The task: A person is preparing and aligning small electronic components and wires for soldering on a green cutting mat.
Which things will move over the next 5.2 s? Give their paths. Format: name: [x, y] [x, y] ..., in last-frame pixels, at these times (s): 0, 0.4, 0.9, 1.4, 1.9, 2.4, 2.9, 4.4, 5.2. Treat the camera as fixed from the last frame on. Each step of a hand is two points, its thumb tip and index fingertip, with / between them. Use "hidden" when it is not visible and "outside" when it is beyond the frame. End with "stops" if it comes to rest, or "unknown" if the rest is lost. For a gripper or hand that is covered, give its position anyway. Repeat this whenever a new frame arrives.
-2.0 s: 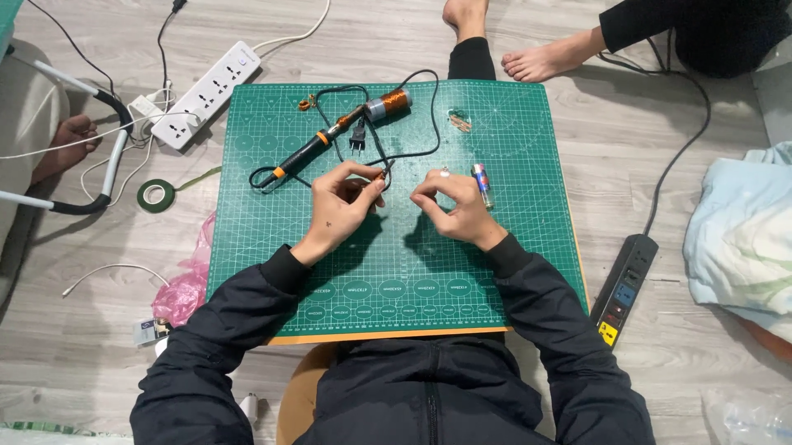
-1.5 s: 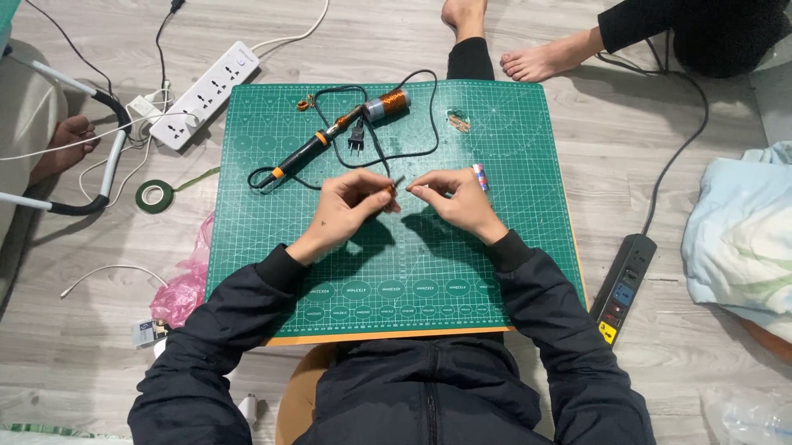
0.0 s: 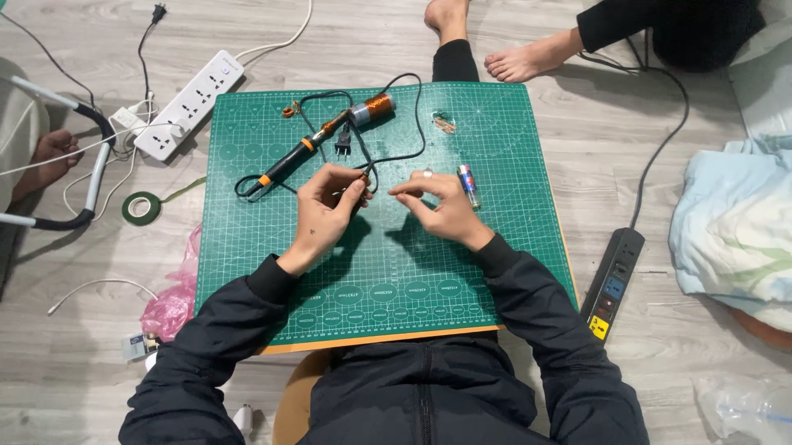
left hand: [360, 180]/[363, 172] [370, 194]/[377, 184] [380, 199]/[372, 192] [362, 184]/[376, 178] [372, 191]/[368, 185] [366, 184]/[370, 177] [372, 188]/[377, 186] [381, 202]/[375, 197] [383, 203]/[374, 193]
right hand: [396, 194]/[391, 197] [400, 191]/[394, 186] [396, 195]/[391, 186] [394, 197]/[388, 187] [393, 199]/[387, 190] [395, 192]/[390, 187] [402, 183]/[393, 180] [391, 192]/[380, 189] [387, 197]/[383, 196]

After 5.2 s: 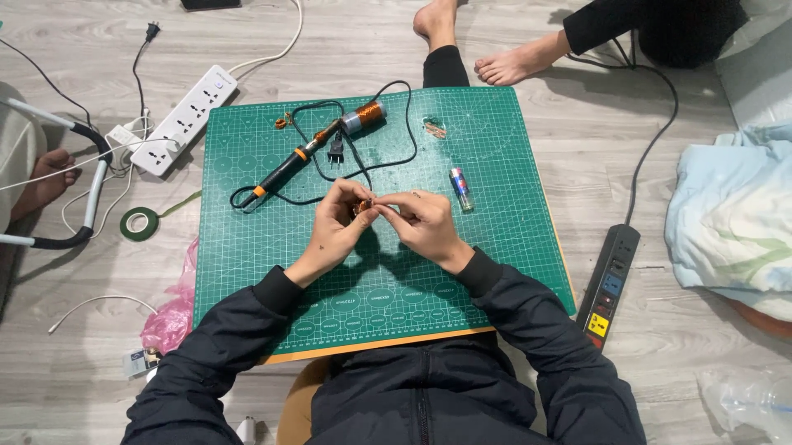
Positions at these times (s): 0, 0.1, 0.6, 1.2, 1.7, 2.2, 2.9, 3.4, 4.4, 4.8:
left hand: [376, 210]/[367, 200] [376, 206]/[368, 200] [364, 200]/[368, 198] [365, 205]/[368, 206] [372, 214]/[365, 207] [378, 212]/[376, 207] [380, 217]/[370, 195] [372, 212]/[374, 203] [376, 209]/[373, 195] [363, 199]/[375, 197]

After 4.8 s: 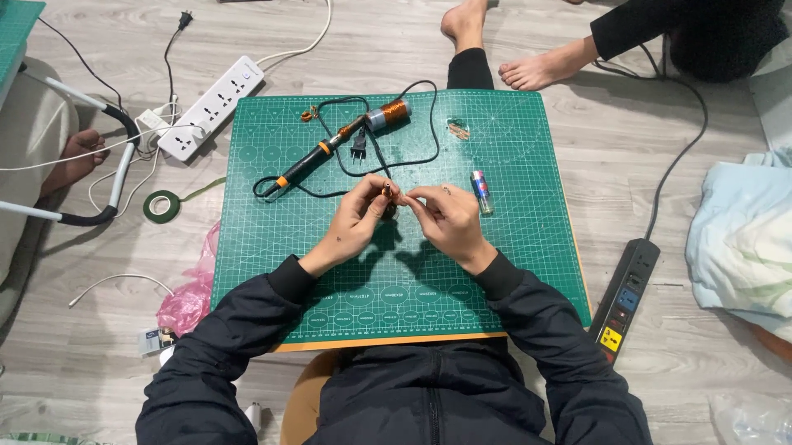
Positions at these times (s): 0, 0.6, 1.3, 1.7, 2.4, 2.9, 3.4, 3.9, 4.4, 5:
left hand: [386, 195]/[398, 194] [393, 207]/[395, 200] [387, 197]/[395, 191] [396, 206]/[393, 198] [401, 204]/[396, 193] [400, 201]/[402, 194] [405, 212]/[396, 192] [400, 208]/[395, 184] [404, 209]/[398, 189] [412, 218]/[400, 193]

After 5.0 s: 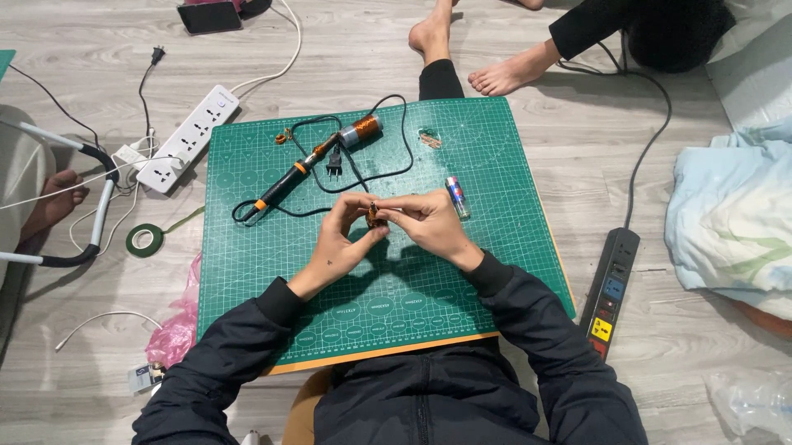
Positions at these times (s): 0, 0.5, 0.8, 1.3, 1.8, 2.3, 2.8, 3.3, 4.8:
left hand: [389, 230]/[375, 207] [371, 217]/[374, 199] [380, 222]/[375, 201] [382, 223]/[376, 199] [383, 224]/[378, 205] [380, 220]/[381, 203] stops

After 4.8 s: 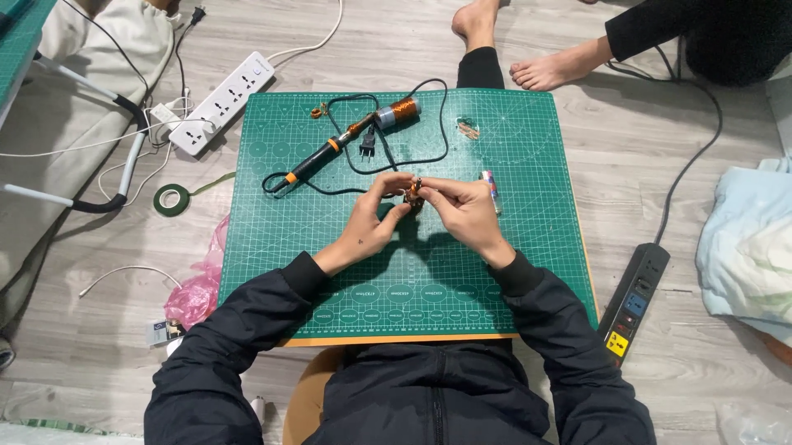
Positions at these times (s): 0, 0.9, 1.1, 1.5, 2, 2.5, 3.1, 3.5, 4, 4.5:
small black and orange coil component with rod tip: [413, 194] [413, 195] [413, 195] [410, 194] [410, 195] [400, 200] [352, 179] [296, 163] [300, 225] [275, 144]
left hand: [410, 203]/[414, 176] [409, 205]/[415, 183] [409, 206]/[416, 184] [410, 203]/[416, 179] [405, 201]/[417, 181] [400, 198]/[417, 208] [317, 150]/[340, 159] [257, 131]/[281, 137] [352, 186]/[344, 214] [269, 120]/[282, 150]
right hand: [422, 190]/[411, 182] [422, 190]/[410, 180] [422, 189]/[410, 179] [419, 190]/[411, 181] [423, 187]/[416, 184] [409, 200]/[410, 196] [401, 226]/[402, 236] [433, 198]/[441, 215] [559, 125]/[566, 145] [551, 165]/[578, 187]

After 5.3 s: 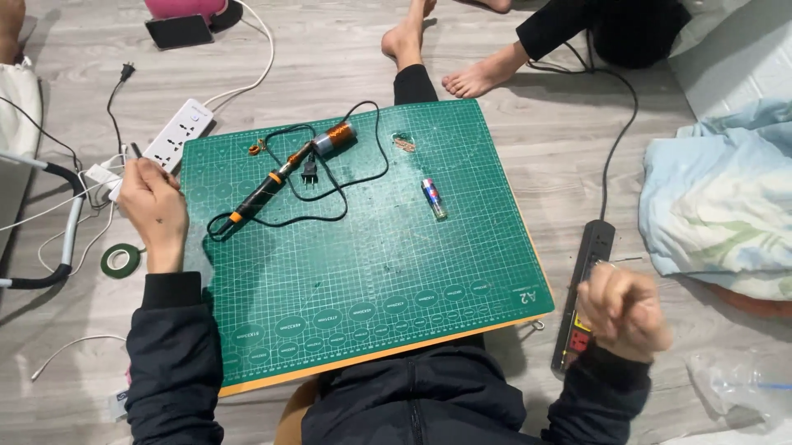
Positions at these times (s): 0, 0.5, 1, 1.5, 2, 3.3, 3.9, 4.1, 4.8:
small black and orange coil component with rod tip: [136, 153] [115, 154] [114, 157] [340, 208] [343, 219] [345, 247] [350, 243] [341, 238] [339, 225]
left hand: [141, 158]/[165, 177] [122, 162]/[145, 173] [122, 164]/[146, 172] [338, 211]/[342, 231] [344, 217]/[341, 234] [357, 240]/[357, 237] [363, 243]/[365, 215] [358, 232]/[362, 226] [342, 221]/[343, 214]
right hand: [630, 314]/[617, 316] [618, 277]/[614, 288] [580, 295]/[565, 288] [476, 177]/[474, 172] [359, 223]/[349, 221] [361, 226]/[357, 225] [366, 217]/[365, 218] [362, 220]/[358, 221] [370, 217]/[353, 218]

